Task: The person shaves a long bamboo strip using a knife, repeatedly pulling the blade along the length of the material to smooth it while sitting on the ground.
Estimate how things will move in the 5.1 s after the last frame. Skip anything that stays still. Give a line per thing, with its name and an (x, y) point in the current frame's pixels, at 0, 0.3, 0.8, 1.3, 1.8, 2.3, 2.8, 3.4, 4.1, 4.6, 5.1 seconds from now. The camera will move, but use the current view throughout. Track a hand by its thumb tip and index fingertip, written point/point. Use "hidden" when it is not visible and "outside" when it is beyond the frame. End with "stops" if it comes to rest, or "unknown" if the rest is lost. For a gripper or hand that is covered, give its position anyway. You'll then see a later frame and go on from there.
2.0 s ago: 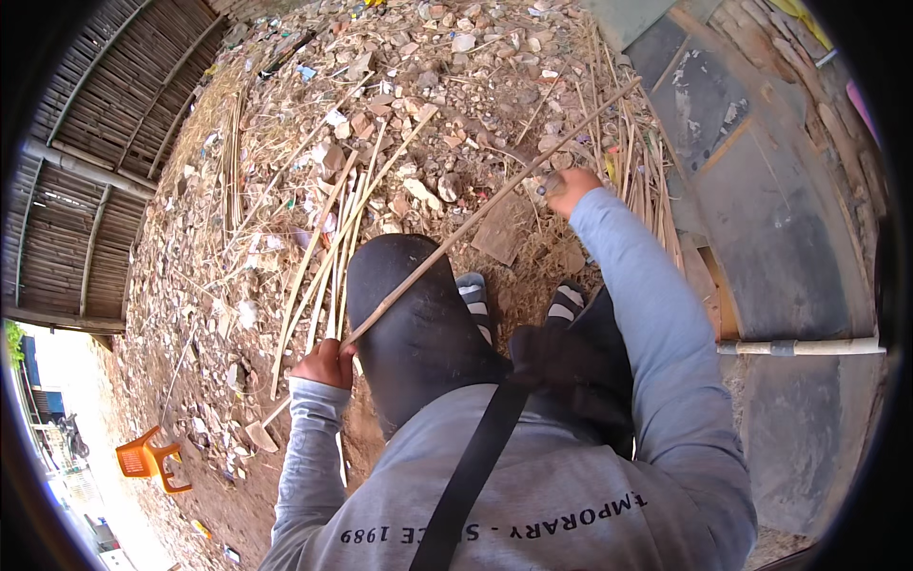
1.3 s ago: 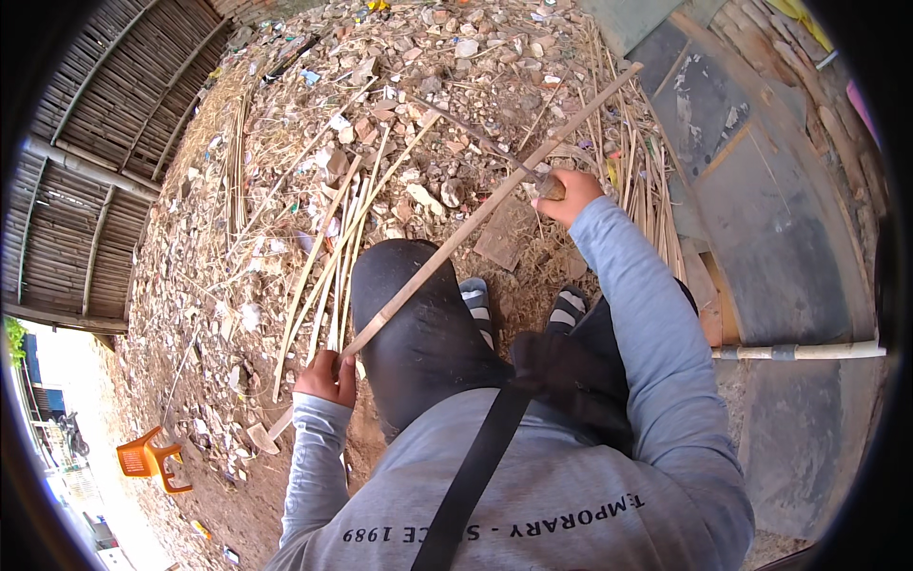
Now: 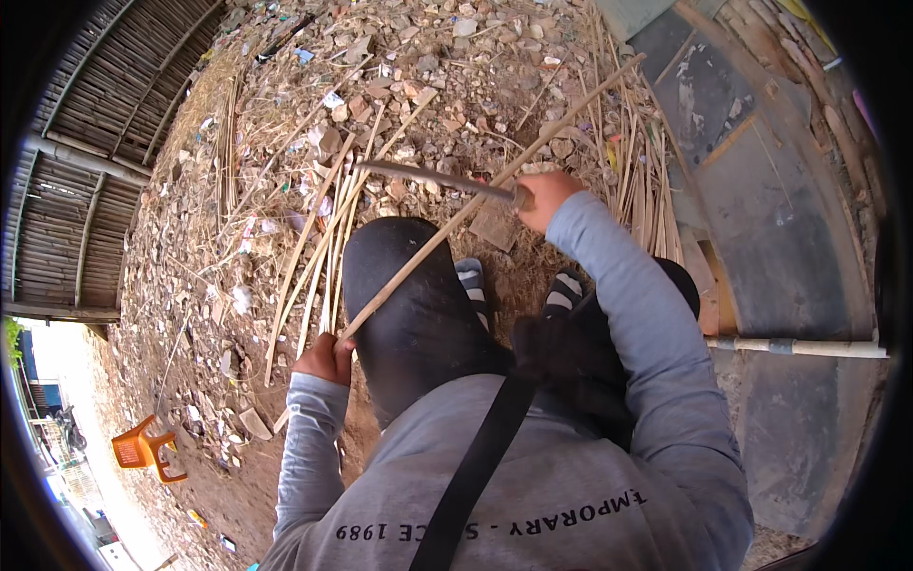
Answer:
long knife with wooden handle: (451, 181) (439, 188) (461, 156) (440, 181) (472, 150) (458, 169) (459, 159) (469, 159) (457, 162) (476, 151) (451, 179)
left hand: (351, 339)/(333, 356) (346, 333)/(331, 352) (348, 329)/(335, 347) (347, 334)/(335, 350) (354, 328)/(340, 345) (353, 329)/(338, 344) (353, 328)/(339, 343) (358, 328)/(341, 341) (356, 326)/(338, 342) (361, 323)/(344, 339) (357, 329)/(340, 341)
right hand: (523, 209)/(524, 186) (517, 210)/(520, 191) (527, 199)/(526, 180) (517, 215)/(517, 187) (534, 192)/(534, 175) (531, 203)/(529, 182) (529, 202)/(529, 180) (536, 196)/(535, 180) (533, 199)/(532, 177) (542, 192)/(542, 177) (539, 196)/(539, 180)

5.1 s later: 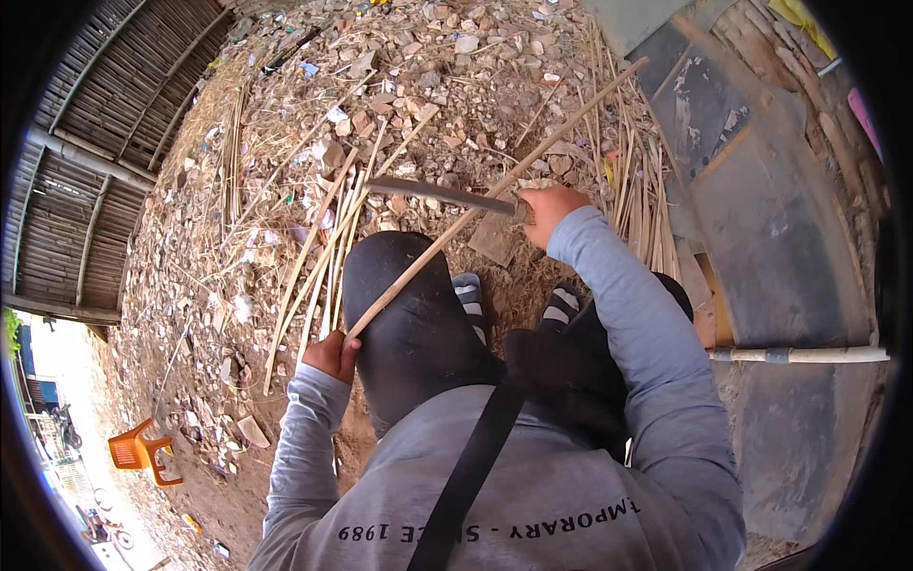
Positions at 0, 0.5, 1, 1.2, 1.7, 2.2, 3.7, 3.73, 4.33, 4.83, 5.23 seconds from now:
long knife with wooden handle: (451, 196) (487, 166) (473, 160) (484, 167) (473, 179) (440, 218) (501, 154) (502, 159) (528, 149) (468, 186) (496, 159)
left hand: (357, 340)/(340, 351) (362, 333)/(347, 346) (359, 337)/(344, 349) (348, 349)/(334, 361) (331, 363)/(320, 376) (321, 368)/(310, 383) (314, 370)/(301, 380) (313, 371)/(300, 381) (305, 378)/(293, 388) stops
right hand: (536, 213)/(537, 197) (546, 205)/(548, 194) (538, 205)/(542, 186) (544, 213)/(544, 195) (546, 215)/(542, 189) (518, 233)/(519, 216) (556, 205)/(552, 194) (556, 203)/(554, 192) (563, 192)/(568, 180) (539, 215)/(539, 196) (548, 206)/(554, 189)

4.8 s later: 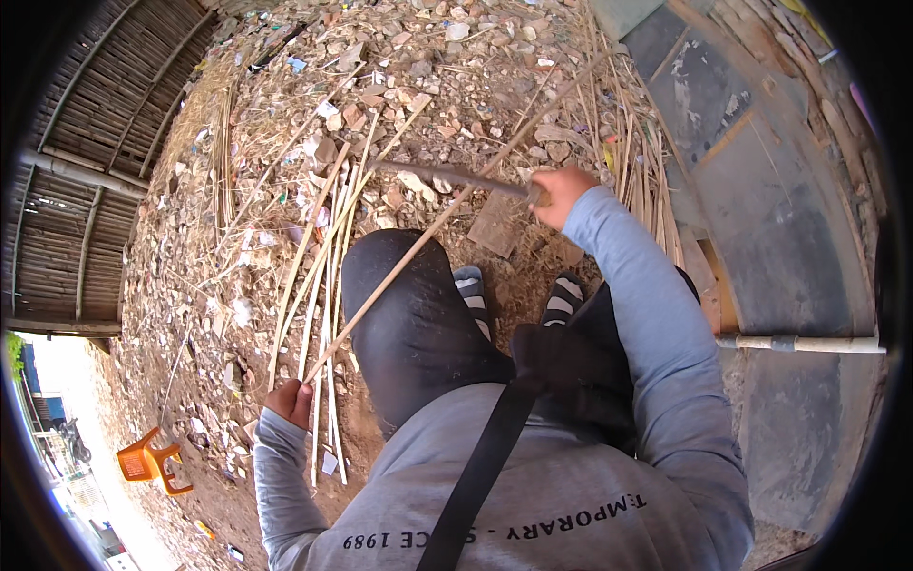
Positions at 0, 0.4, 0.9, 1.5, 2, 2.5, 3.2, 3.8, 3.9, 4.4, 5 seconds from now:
long bamboo strip: (448, 213) (449, 211) (450, 215) (462, 229) (455, 259) (453, 275) (466, 254) (450, 231) (450, 229) (443, 234) (450, 223)
long knife with wooden handle: (465, 178) (493, 150) (606, 87) (567, 130) (536, 127) (521, 147) (544, 97) (515, 165) (472, 165) (424, 217) (461, 165)
left hand: (310, 383)/(298, 400) (305, 382)/(298, 398) (310, 382)/(300, 398) (302, 378)/(283, 385) (297, 378)/(277, 383) (299, 378)/(276, 381) (315, 382)/(298, 389) (344, 362)/(336, 375) (343, 361)/(336, 376) (341, 359)/(336, 376) (341, 351)/(330, 369)
right hand: (541, 207)/(540, 186) (550, 196)/(554, 178) (567, 139)/(571, 144) (560, 162)/(566, 149) (555, 180)/(565, 159) (555, 199)/(563, 176) (581, 159)/(592, 136) (535, 215)/(541, 194) (530, 210)/(539, 191) (512, 220)/(512, 203) (532, 206)/(532, 189)

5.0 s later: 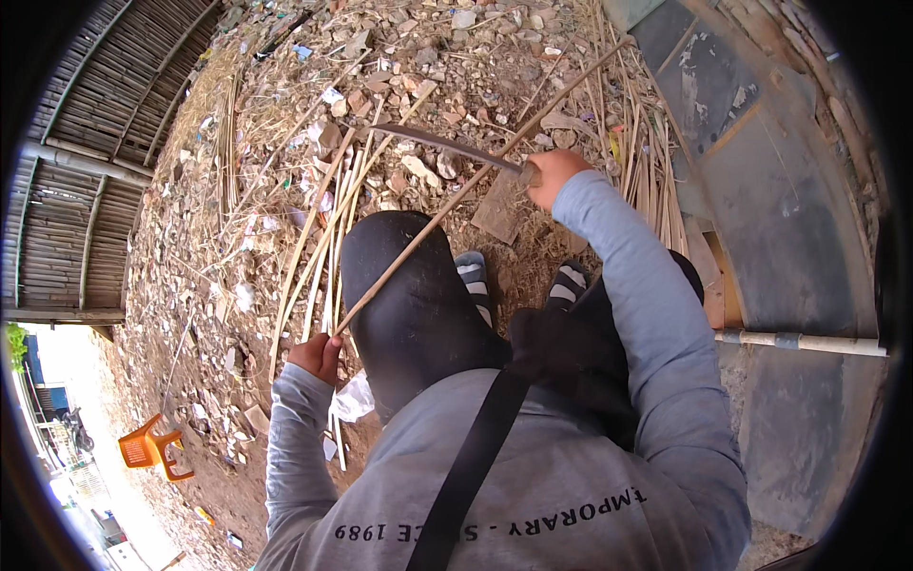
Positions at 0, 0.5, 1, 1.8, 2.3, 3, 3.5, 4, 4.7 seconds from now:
long bamboo strip: (448, 207) (446, 211) (448, 205) (457, 216) (463, 200) (466, 202) (466, 201) (457, 195) (471, 188)
long knife with wooden handle: (459, 148) (434, 181) (469, 155) (486, 162) (522, 111) (487, 150) (498, 130) (466, 150) (492, 129)
left hand: (338, 335)/(328, 354) (336, 338)/(327, 354) (338, 337)/(331, 353) (312, 372)/(305, 388) (314, 364)/(309, 377) stops
right hand: (531, 190)/(531, 173) (525, 196)/(524, 178) (537, 187)/(536, 174) (542, 193)/(533, 179) (573, 163)/(572, 153) (554, 191)/(552, 173) (552, 185)/(554, 166) (550, 178)/(549, 158) (553, 177)/(556, 153)

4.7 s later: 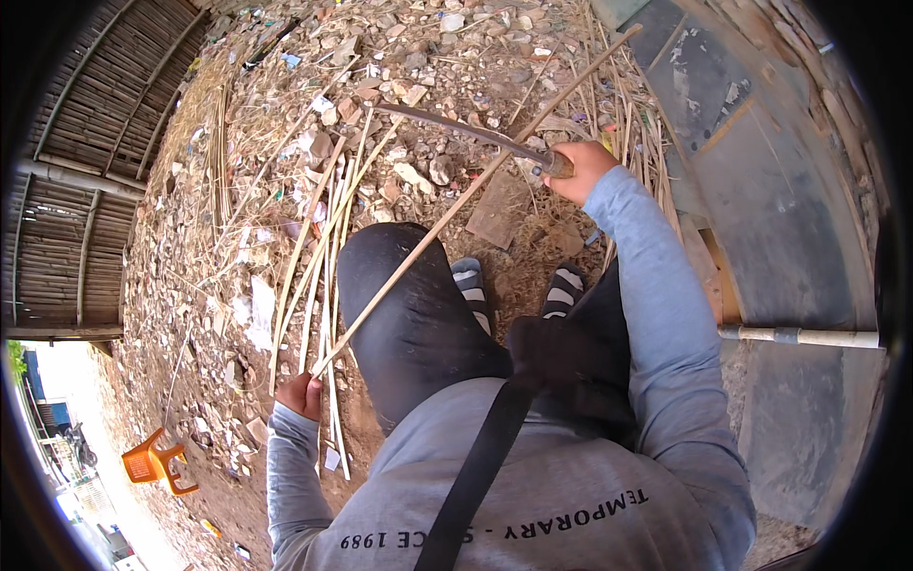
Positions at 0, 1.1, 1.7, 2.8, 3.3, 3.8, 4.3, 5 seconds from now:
long bamboo strip: (465, 196) (486, 182) (488, 175) (458, 185) (455, 198) (455, 212) (448, 209) (440, 208)
long knife with wooden handle: (485, 136) (465, 110) (479, 69) (457, 184) (456, 174) (460, 156) (444, 174) (434, 159)
left hand: (319, 378)/(312, 390) (326, 378)/(318, 373) (324, 380)/(311, 372) (360, 355)/(347, 361) (359, 354)/(347, 363) (356, 354)/(343, 362) (357, 353)/(343, 359) (353, 347)/(339, 363)
right hand: (547, 183)/(550, 158) (529, 182)/(533, 158) (528, 185)/(517, 158) (545, 209)/(545, 182) (544, 196)/(544, 168) (543, 183)/(550, 165) (531, 190)/(531, 165) (514, 199)/(511, 170)

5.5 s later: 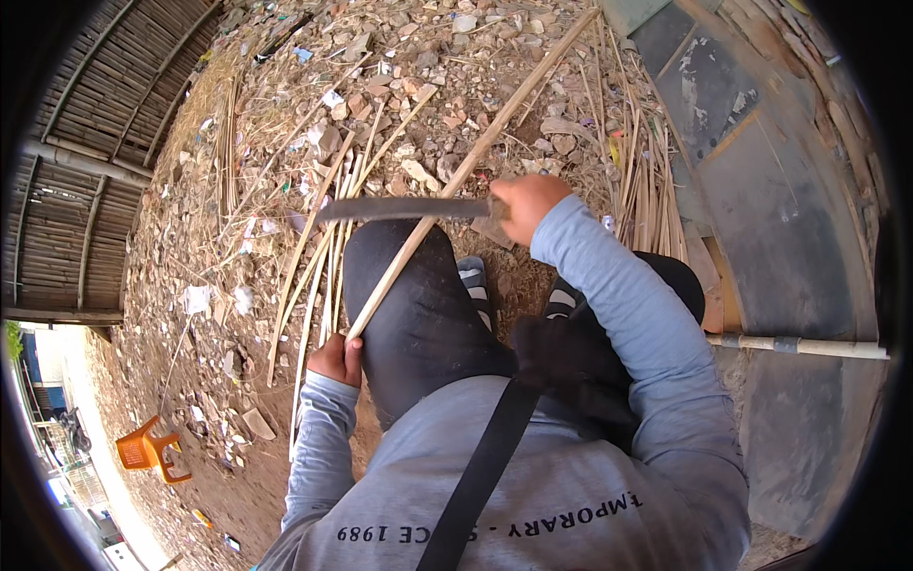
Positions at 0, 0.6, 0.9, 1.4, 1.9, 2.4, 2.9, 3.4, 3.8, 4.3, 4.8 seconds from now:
long bamboo strip: (442, 200) (434, 209) (440, 216) (429, 218) (441, 217) (438, 222) (439, 221) (446, 223) (442, 231) (443, 230) (425, 232)
long knife with wooden handle: (422, 207) (430, 174) (468, 144) (407, 213) (450, 156) (453, 148) (428, 183) (526, 133) (515, 98) (564, 89) (474, 103)
left hand: (358, 332)/(344, 349) (368, 340)/(349, 360) (364, 345)/(345, 361) (364, 351)/(349, 366) (360, 349)/(347, 361) (353, 350)/(342, 359) (351, 357)/(341, 364) (344, 358)/(334, 368) (334, 369)/(323, 379) (326, 363)/(313, 352) (358, 352)/(347, 363)
right hand: (508, 209)/(509, 190) (508, 206)/(509, 189) (527, 187)/(528, 171) (490, 219)/(496, 205) (520, 199)/(518, 177) (522, 188)/(524, 171) (512, 203)/(510, 179) (552, 168)/(555, 156) (530, 166)/(533, 159) (544, 136)/(534, 127) (530, 156)/(537, 138)

